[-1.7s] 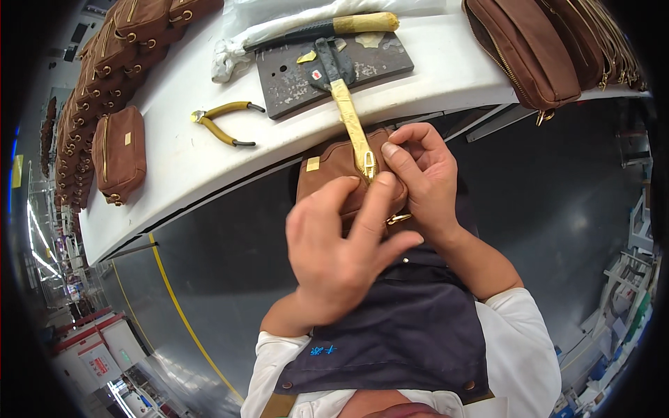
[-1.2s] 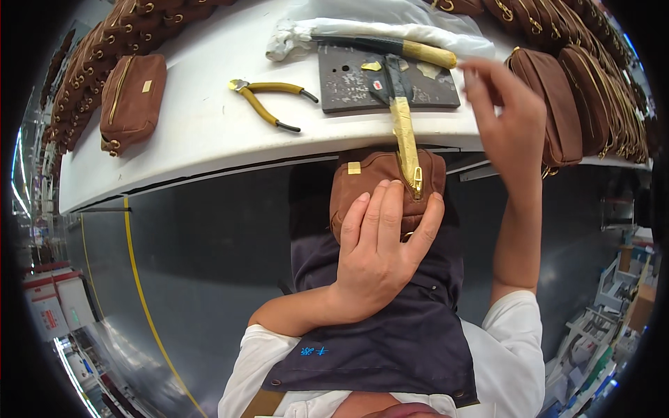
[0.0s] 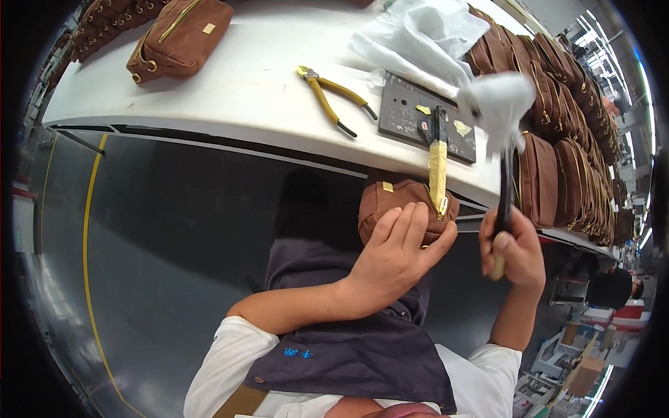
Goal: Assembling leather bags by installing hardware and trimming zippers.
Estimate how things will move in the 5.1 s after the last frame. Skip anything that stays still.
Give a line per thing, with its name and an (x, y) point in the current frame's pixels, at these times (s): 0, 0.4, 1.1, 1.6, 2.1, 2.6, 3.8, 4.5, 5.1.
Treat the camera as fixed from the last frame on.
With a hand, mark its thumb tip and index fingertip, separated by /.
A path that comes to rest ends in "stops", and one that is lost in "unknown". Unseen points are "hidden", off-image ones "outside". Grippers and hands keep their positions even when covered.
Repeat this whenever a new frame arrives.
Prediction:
brown zippered leather bag: (406, 209) (407, 211) (400, 213) (405, 212) (404, 211) (405, 211) (409, 214) (419, 257) (394, 265)
mallet with white-wrapped head: (504, 167) (487, 211) (490, 238) (498, 222) (490, 248) (502, 237) (490, 128) stops
left hand: (424, 247)/(448, 223) (424, 247)/(447, 223) (426, 248)/(448, 226) (422, 248)/(445, 226) (426, 247)/(444, 224) (425, 246)/(445, 223) (418, 247)/(445, 225) (410, 384)/(445, 368) (392, 410)/(415, 404)
right hand: (494, 226)/(486, 225) (484, 244)/(475, 239) (504, 255)/(507, 231) (508, 244)/(508, 221) (504, 262)/(507, 238) (507, 251)/(510, 229) (507, 231)/(510, 222) (452, 272)/(442, 264) (421, 292)/(400, 290)

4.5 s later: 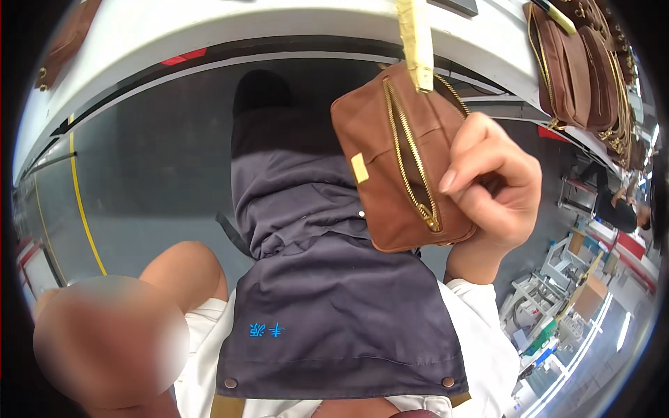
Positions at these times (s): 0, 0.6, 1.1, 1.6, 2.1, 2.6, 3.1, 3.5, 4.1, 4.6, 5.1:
brown zippered leather bag: (406, 162) (375, 171) (371, 171) (363, 154) (354, 181) (297, 158) (330, 141) (319, 145) (276, 194) (281, 184) (278, 184)
left hand: (385, 402)/(430, 415) outside outside (378, 385)/(376, 374) (335, 198)/(334, 155) (293, 139)/(294, 137) (301, 129)/(302, 124) (293, 130)/(294, 117) (231, 150)/(250, 84) (247, 130)/(281, 114) (266, 181)/(292, 169)
right hand: (462, 185)/(445, 176) (418, 207)/(386, 211) (409, 198)/(380, 203) (405, 190)/(375, 193) (388, 192)/(374, 194) (325, 129)/(342, 105) (316, 152)/(331, 163) (318, 156)/(327, 152) (306, 125)/(283, 127) (320, 127)/(308, 128) (305, 134)/(299, 91)

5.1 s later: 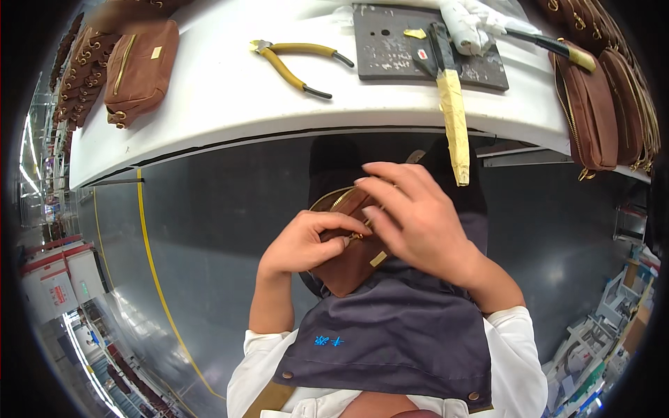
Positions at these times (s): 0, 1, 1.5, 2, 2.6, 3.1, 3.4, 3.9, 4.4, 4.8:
brown zippered leather bag: (350, 242) (343, 256) (347, 256) (352, 257) (353, 255) (354, 252) (353, 233) (359, 233) (361, 228) (364, 228)
yellow-handled pliers: (298, 62) (369, 221) (404, 239) (401, 236) (402, 238) (401, 231) (410, 200) (382, 198) (409, 181) (397, 192)
left hand: (341, 240)/(362, 231) (341, 269)/(354, 223) unknown
right hand: (374, 207)/(368, 174) (391, 233)/(392, 221) (429, 236)/(421, 224) (427, 230)/(421, 220) (428, 232)/(423, 222) (429, 229)/(424, 217) (427, 207)/(413, 197) (375, 232)/(384, 205) (408, 202)/(407, 189) (403, 210)/(400, 197)

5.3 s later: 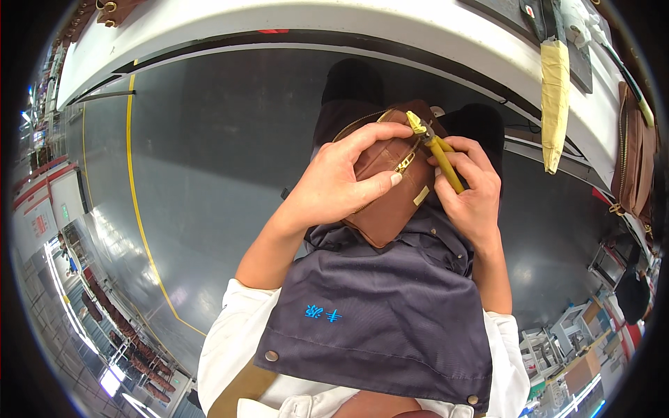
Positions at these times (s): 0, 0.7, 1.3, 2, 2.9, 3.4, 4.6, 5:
brown zippered leather bag: (387, 176) (388, 173) (388, 176) (386, 172) (386, 174) (385, 173) (378, 179) (373, 175)
yellow-handled pliers: (437, 148) (440, 148) (430, 142) (445, 138) (428, 136) (430, 132) (429, 129) (413, 136)
left hand: (396, 178)/(403, 134) (383, 171)/(401, 130) (380, 170)/(399, 127) (378, 159)/(397, 125) (386, 154)/(399, 123) (381, 153)/(395, 126) (386, 169)/(400, 146) (372, 142)/(382, 123)
right hand: (445, 169)/(438, 156) (455, 172)/(443, 157) (433, 169)/(419, 149) (438, 170)/(421, 154) (427, 169)/(411, 150) (425, 167)/(408, 149) (419, 157)/(415, 147) (403, 160)/(405, 152)

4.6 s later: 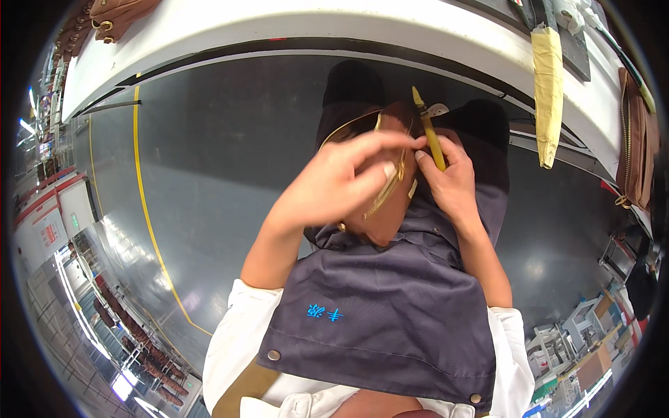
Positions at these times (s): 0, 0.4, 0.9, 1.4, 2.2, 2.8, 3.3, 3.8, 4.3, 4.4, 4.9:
brown zippered leather bag: (378, 180) (375, 175) (381, 174) (381, 163) (145, 22) (141, 106) (141, 116) (146, 117) (165, 143) (192, 154) (213, 169)
yellow-handled pliers: (429, 127) (412, 135) (410, 126) (439, 125) (407, 148) outside stops
left hand: (384, 170)/(399, 146) (370, 143)/(381, 123) (375, 146)/(385, 125) (372, 163)/(384, 130) unknown
right hand: (420, 156)/(416, 146) (404, 160)/(406, 151) (392, 149)/(404, 144) (425, 144)/(420, 149) (403, 192)/(405, 165) (268, 33)/outside (232, 152)/(199, 100) (263, 152)/(239, 137) (282, 112)/(251, 102) (283, 111)/(253, 100) (294, 138)/(251, 124)

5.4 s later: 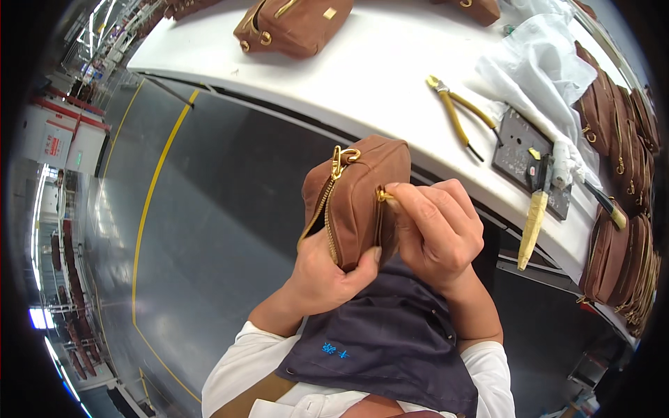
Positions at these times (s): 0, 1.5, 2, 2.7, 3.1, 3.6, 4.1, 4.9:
brown zippered leather bag: (355, 199) (328, 17) stops
brown zippered leather bag: (603, 256) (610, 249) (612, 267) (552, 333) (474, 314) (446, 276) (424, 269) (396, 257)
right hand: (399, 197)/(401, 182) (589, 264)/(605, 261) (617, 293)/(618, 295) (569, 352)/(567, 351) (495, 307)/(492, 304) (484, 255)/(485, 249) (432, 276)/(431, 262) (553, 114)/(551, 109)

